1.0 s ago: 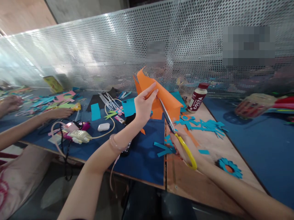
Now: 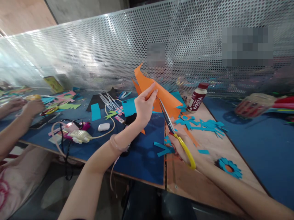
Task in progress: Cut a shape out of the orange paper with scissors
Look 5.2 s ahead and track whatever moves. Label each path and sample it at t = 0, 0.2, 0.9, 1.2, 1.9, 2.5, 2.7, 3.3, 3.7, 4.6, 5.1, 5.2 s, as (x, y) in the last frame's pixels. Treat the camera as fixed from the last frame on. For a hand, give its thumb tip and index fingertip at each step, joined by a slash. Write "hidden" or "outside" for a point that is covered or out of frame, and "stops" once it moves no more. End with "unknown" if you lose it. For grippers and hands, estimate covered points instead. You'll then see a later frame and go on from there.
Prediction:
orange paper sheet: (158, 95) (155, 95) (155, 94) (155, 95) (152, 94) (151, 92) (151, 92) (151, 95) (152, 95) (156, 90) (153, 89) (152, 89)
scissors with yellow and red handles: (174, 133) (172, 133) (174, 133) (174, 134) (174, 134) (174, 133) (174, 133) (174, 133) (174, 132) (179, 129) stops
left hand: (156, 90)/(154, 83) (155, 90)/(154, 82) (152, 86)/(150, 77) (150, 85)/(148, 77) (147, 83)/(145, 74) (154, 89)/(153, 80) (156, 90)/(153, 79) (158, 92)/(155, 80) (159, 92)/(153, 79) (162, 99)/(163, 82) unknown
right hand: (166, 134)/(172, 142) (164, 138)/(170, 141) (166, 141)/(169, 146) (167, 143)/(168, 145) (166, 142)/(169, 145) (167, 141)/(171, 144) (167, 141)/(170, 143) (168, 141)/(171, 143) (166, 141)/(171, 143) (172, 133)/(179, 140) stops

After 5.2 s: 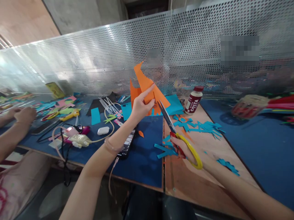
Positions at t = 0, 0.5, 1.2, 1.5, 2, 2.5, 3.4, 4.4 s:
orange paper sheet: (149, 94) (149, 94) (149, 94) (149, 94) (153, 95) (155, 99) (158, 100) (158, 101)
left hand: (154, 101)/(154, 84) (152, 99)/(153, 83) (152, 98)/(152, 84) (152, 97)/(153, 82) (156, 99)/(158, 87) (159, 102)/(161, 89) (158, 107)/(164, 92) (158, 106)/(163, 92)
right hand: (168, 136)/(175, 143) (168, 136)/(174, 145) (168, 136)/(173, 146) (168, 136)/(173, 147) (169, 135)/(172, 145) (171, 134)/(171, 144) (170, 137)/(172, 144) (178, 143)/(175, 144)

